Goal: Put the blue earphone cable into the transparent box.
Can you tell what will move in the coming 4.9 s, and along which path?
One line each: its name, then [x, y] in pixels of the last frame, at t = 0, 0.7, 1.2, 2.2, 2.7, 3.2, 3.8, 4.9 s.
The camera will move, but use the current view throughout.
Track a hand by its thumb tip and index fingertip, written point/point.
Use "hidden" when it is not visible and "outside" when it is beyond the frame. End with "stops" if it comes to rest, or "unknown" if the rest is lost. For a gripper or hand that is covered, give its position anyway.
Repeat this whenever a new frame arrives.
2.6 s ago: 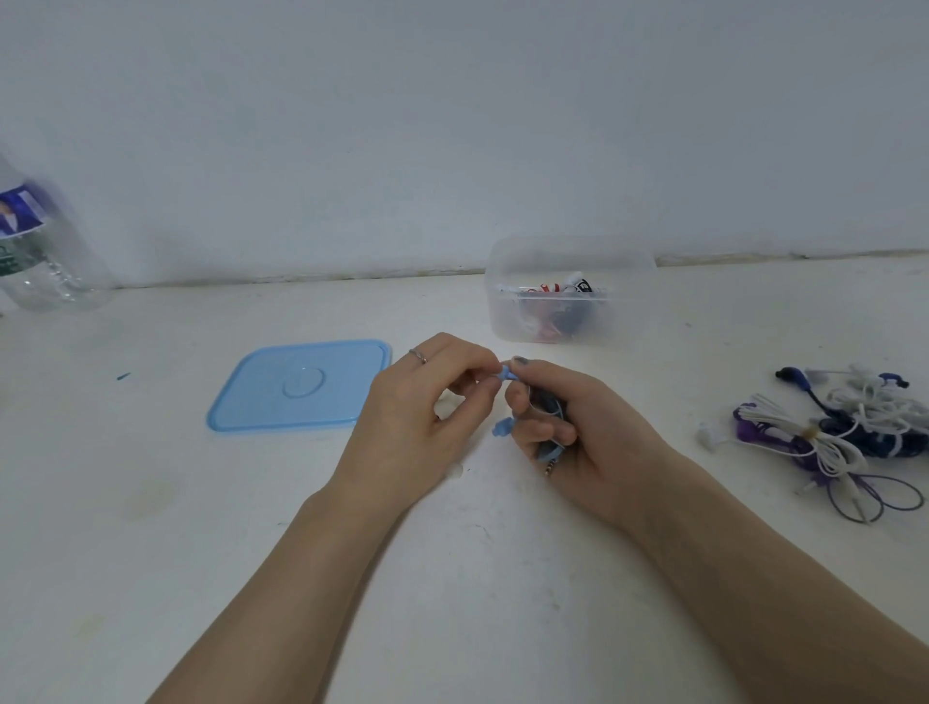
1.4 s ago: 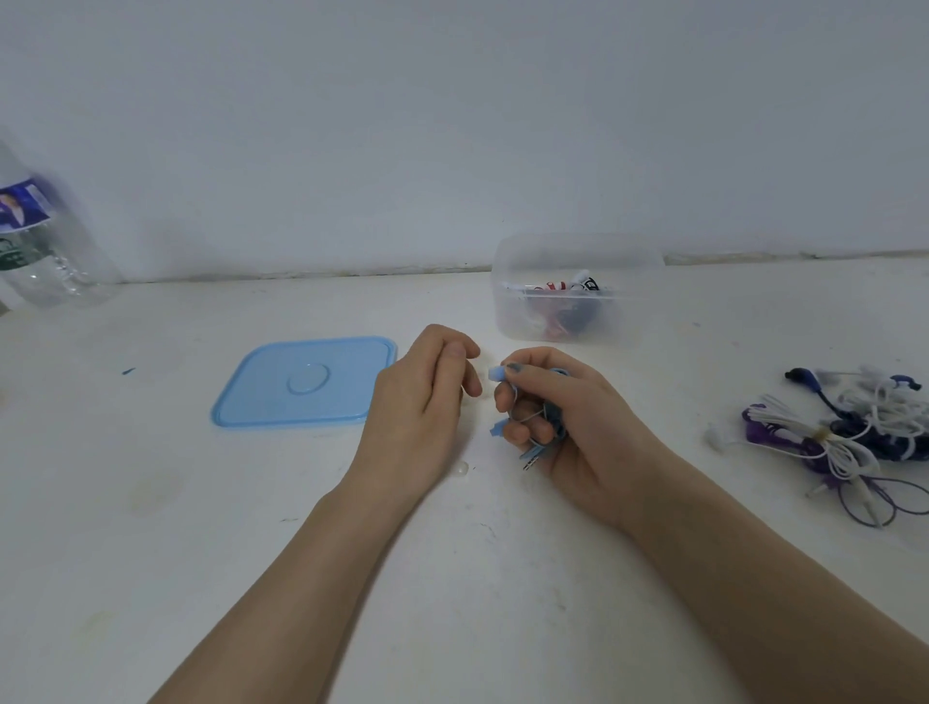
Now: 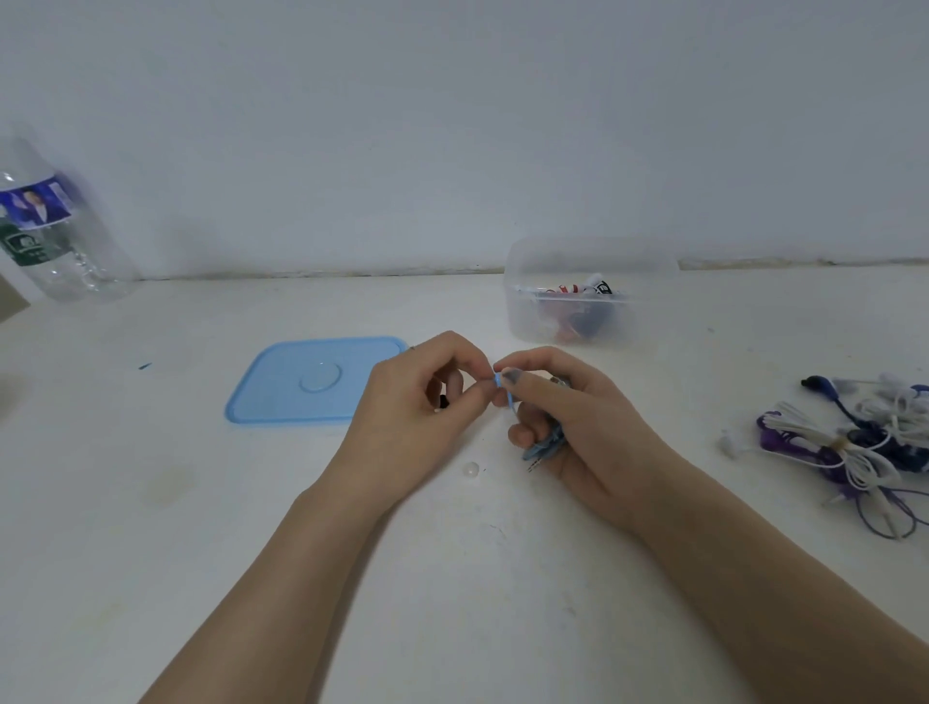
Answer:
translucent ear tip: hidden [455, 436] [482, 413] [482, 390] [491, 390] hidden hidden hidden
left hand: [490, 382]/[490, 384] [445, 425]/[459, 433] [473, 419]/[473, 419] [476, 399]/[480, 391] [482, 397]/[493, 388] [498, 386]/[500, 388] [497, 368]/[501, 372] [497, 375]/[492, 381]
right hand: [503, 376]/[495, 377] [513, 379]/[496, 374] [514, 380]/[498, 376] [505, 386]/[506, 389] [505, 387]/[500, 389] [509, 385]/[518, 392] [513, 369]/[512, 381] [511, 369]/[511, 386]

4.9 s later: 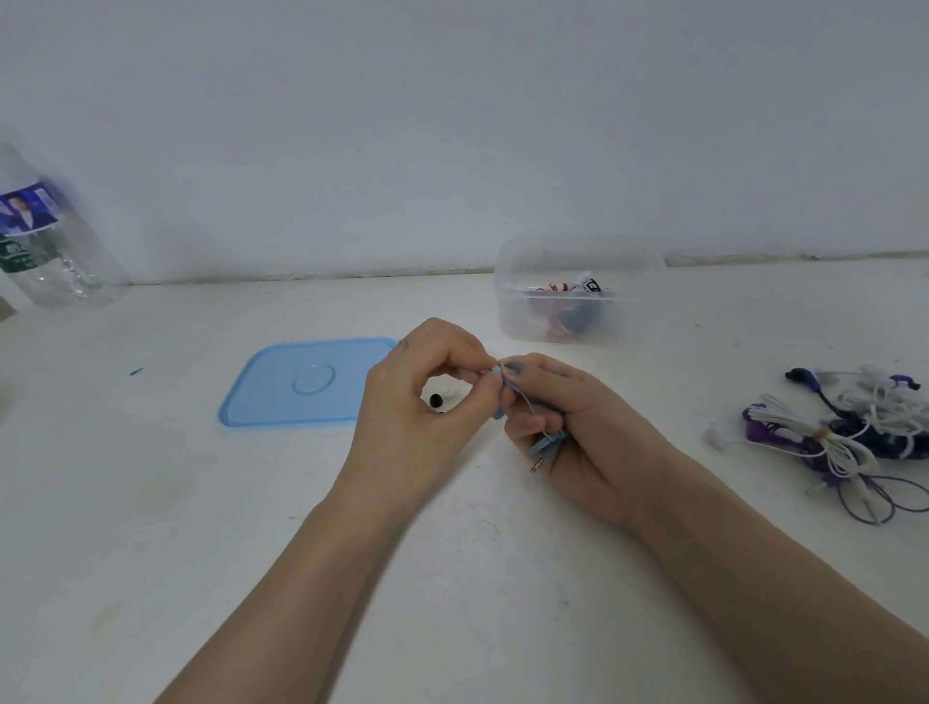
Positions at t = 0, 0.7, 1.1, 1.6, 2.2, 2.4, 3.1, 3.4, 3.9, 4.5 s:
right hand: [501, 367]/[502, 384] [496, 370]/[496, 383] [497, 370]/[492, 384] [506, 366]/[499, 375] [507, 371]/[501, 368] [505, 369]/[504, 365] [508, 370]/[508, 364] [505, 373]/[511, 378] [503, 375]/[509, 378] [502, 381]/[506, 384]

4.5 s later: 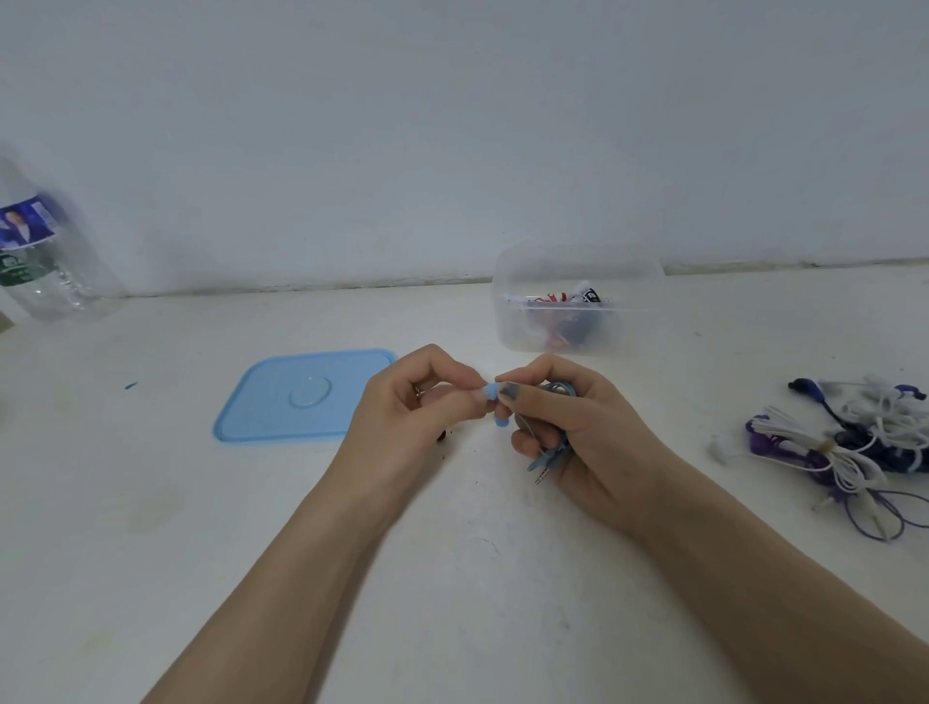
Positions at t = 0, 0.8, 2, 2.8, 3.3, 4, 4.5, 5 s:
left hand: [491, 395]/[474, 398] [493, 396]/[481, 392] [495, 376]/[494, 383] [500, 378]/[495, 374] [494, 368]/[493, 386] [504, 378]/[499, 378] [499, 376]/[503, 378] [503, 375]/[495, 378]
right hand: [500, 394]/[504, 397] [506, 388]/[506, 399] [505, 368]/[505, 382] [511, 363]/[517, 380] [514, 360]/[509, 375] stops

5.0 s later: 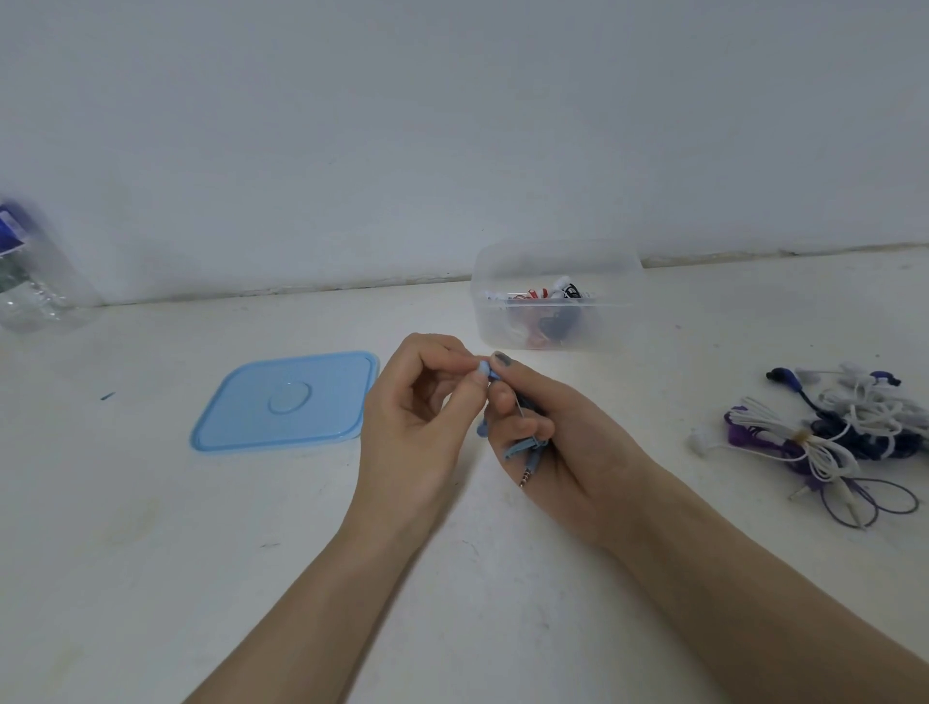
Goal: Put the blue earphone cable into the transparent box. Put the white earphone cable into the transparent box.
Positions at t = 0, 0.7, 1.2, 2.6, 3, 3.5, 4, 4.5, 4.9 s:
blue earphone cable: [527, 441] [527, 447] [536, 449] [546, 378] [557, 281] [521, 284] stops
white earphone cable: [803, 440] [803, 440] [803, 440] [803, 440] [803, 440] [803, 440] [803, 440] [838, 440] [609, 386]
left hand: [480, 375]/[470, 379] [473, 381]/[478, 377] [485, 381]/[484, 367] [499, 326]/[480, 343] [509, 243]/[494, 252] [474, 248]/[499, 251] [529, 383]/[550, 376] [555, 430]/[570, 411] [529, 394]/[549, 360]
right hand: [490, 358]/[482, 372] [488, 364]/[477, 378] [492, 358]/[500, 380] [501, 316]/[505, 329] [526, 246]/[517, 258] [568, 239]/[555, 250] [721, 430]/[727, 394] [775, 384]/[747, 387] [576, 373]/[555, 352]

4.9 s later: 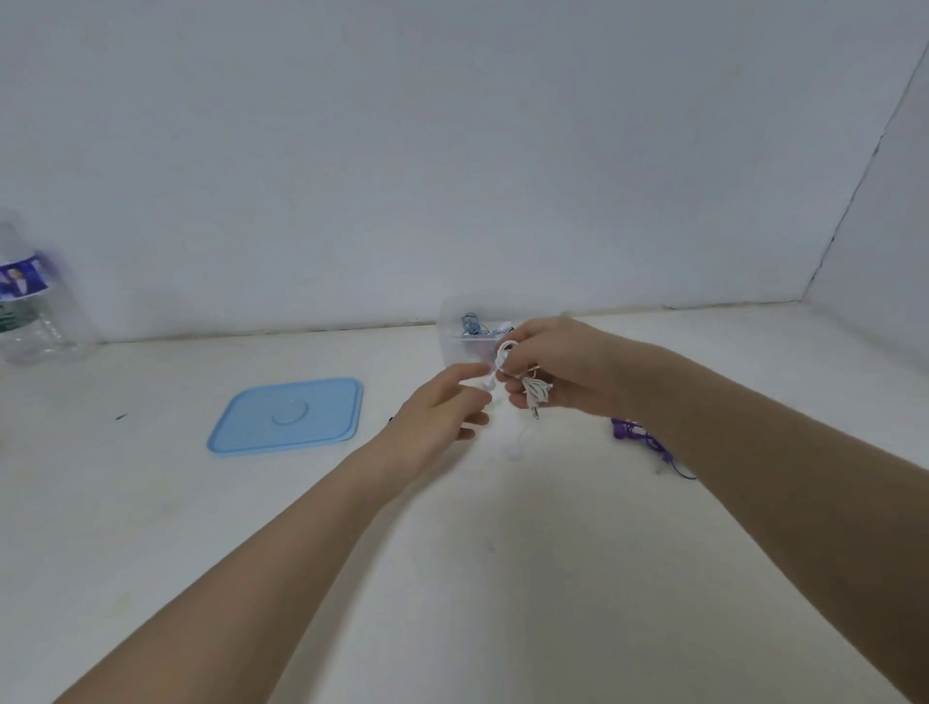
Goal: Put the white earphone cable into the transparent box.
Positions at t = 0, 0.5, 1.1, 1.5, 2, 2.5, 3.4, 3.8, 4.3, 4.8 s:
white earphone cable: [528, 383] [482, 412] [461, 414] [457, 418] [468, 422] [453, 411] [466, 412] [464, 411] [473, 417] [474, 417]
white ear tip: hidden hidden hidden hidden hidden [410, 421] [416, 404] [418, 401] stops
left hand: [479, 395]/[493, 373] [395, 391]/[416, 393] [421, 414]/[427, 414] [413, 395]/[414, 412] [418, 418]/[426, 411] [412, 423]/[418, 420] [415, 411]/[420, 404] [418, 409]/[419, 403] [420, 400]/[428, 394] [417, 403]/[425, 398]
right hand: [508, 377]/[495, 365] [447, 394]/[445, 376] [440, 393]/[427, 371] [426, 401]/[419, 381] [436, 394]/[429, 379] [423, 411]/[419, 400] [441, 401]/[434, 398] stops

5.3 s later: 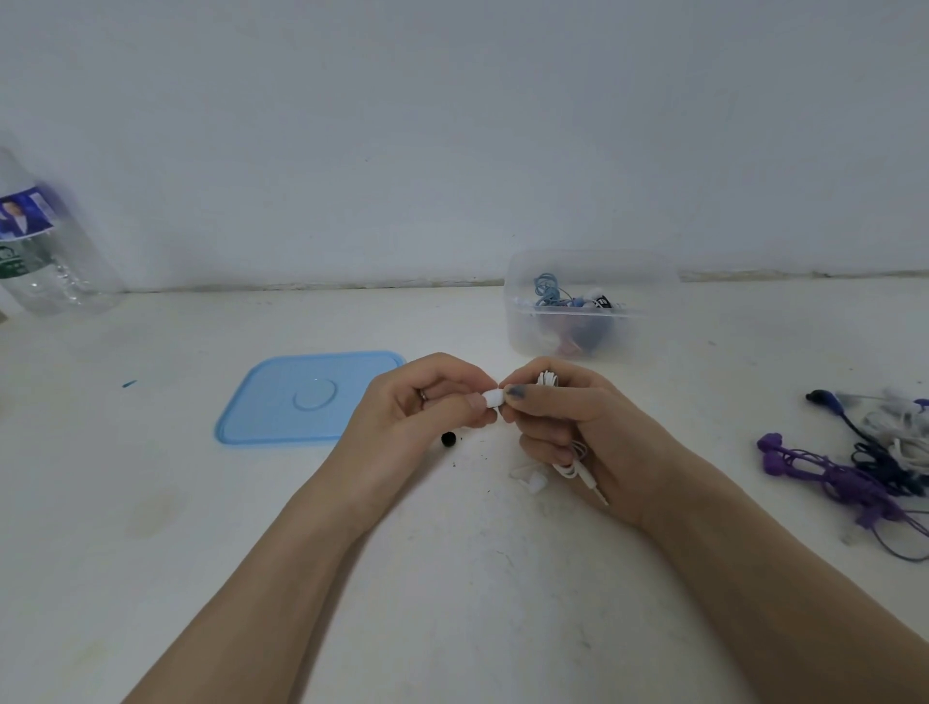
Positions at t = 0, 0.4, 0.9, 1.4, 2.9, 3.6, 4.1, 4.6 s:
white ear tip: [489, 398] [513, 362] [520, 362] [523, 364] hidden hidden hidden hidden
white ear tip: hidden hidden hidden hidden [458, 411] [485, 392] stops
left hand: [489, 401]/[496, 391] [496, 431]/[491, 416] [536, 467]/[531, 454] [538, 455]/[541, 451] [475, 413]/[484, 396] [480, 399]/[488, 393] [479, 399]/[483, 391] [475, 393]/[490, 386]
right hand: [506, 398]/[508, 399] [525, 371]/[526, 363] [529, 368]/[525, 352] [526, 375]/[533, 354] [509, 392]/[499, 381] stops

